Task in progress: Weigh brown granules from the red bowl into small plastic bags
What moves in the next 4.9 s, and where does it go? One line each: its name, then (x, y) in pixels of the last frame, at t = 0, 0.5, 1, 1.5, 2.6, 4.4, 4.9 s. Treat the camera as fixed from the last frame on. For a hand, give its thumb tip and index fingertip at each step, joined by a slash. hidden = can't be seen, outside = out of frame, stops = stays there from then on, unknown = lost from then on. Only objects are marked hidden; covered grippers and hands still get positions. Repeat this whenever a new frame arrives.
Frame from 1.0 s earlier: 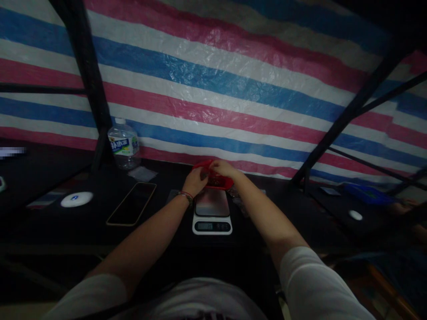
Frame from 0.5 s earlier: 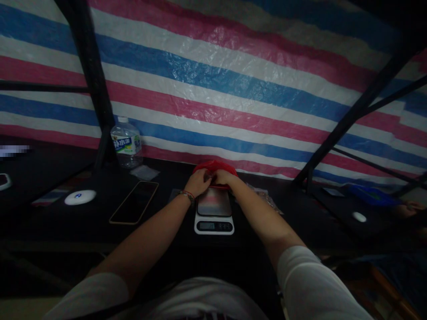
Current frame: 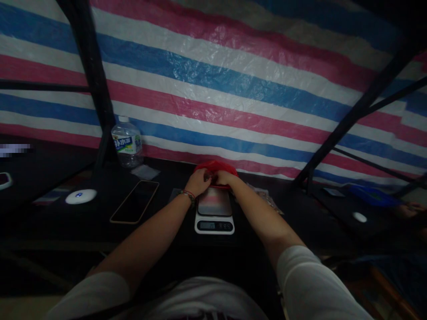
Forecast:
small clear plastic bag with brown granules: (207, 177) (207, 177) (208, 176) (208, 176) (205, 174) (199, 172) (199, 172)

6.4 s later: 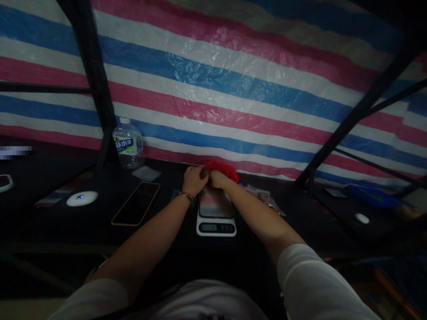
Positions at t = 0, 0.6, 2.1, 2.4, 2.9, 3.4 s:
left hand: (207, 175)/(206, 167) (214, 181)/(213, 176) (212, 180)/(210, 174) (212, 180)/(212, 172) (207, 177)/(207, 170) (207, 177)/(207, 170)
right hand: (207, 184)/(207, 182) (214, 171)/(212, 171) (222, 173)/(216, 170) (220, 177)/(215, 176) (210, 181)/(209, 181) unknown

